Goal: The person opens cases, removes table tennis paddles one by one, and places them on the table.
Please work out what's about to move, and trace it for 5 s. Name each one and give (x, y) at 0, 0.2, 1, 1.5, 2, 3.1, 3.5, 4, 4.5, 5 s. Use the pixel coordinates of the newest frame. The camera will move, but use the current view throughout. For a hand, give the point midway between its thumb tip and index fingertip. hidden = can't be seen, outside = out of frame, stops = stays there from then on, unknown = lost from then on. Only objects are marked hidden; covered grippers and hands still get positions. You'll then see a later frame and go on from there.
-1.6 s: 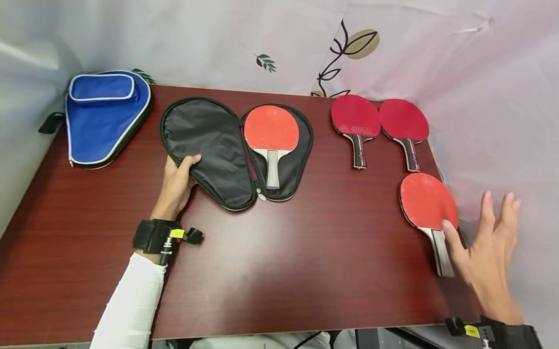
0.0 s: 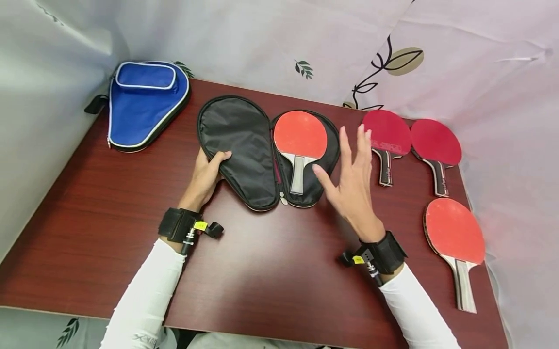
orange-red paddle with pale handle: (300, 144) (300, 144) (301, 144) (304, 145) (317, 143) (400, 230) (397, 232) stops
right hand: (332, 149) (316, 149) (300, 162) (304, 163) (319, 166) (404, 262) (402, 262) (397, 257) (404, 198) (357, 151)

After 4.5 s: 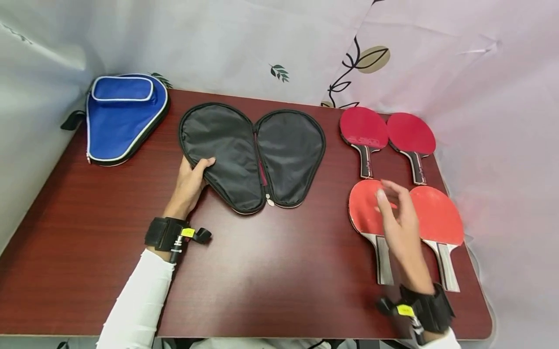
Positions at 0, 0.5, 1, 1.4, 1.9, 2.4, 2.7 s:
maroon paddle case with black lining: (254, 158) (255, 159) (256, 157) (269, 154) (292, 152) (292, 160) (291, 161)
left hand: (205, 149) (206, 148) (191, 136) (217, 124) (290, 113) (313, 134) (312, 138)
right hand: (381, 187) (335, 147) (328, 138) (328, 138) stops

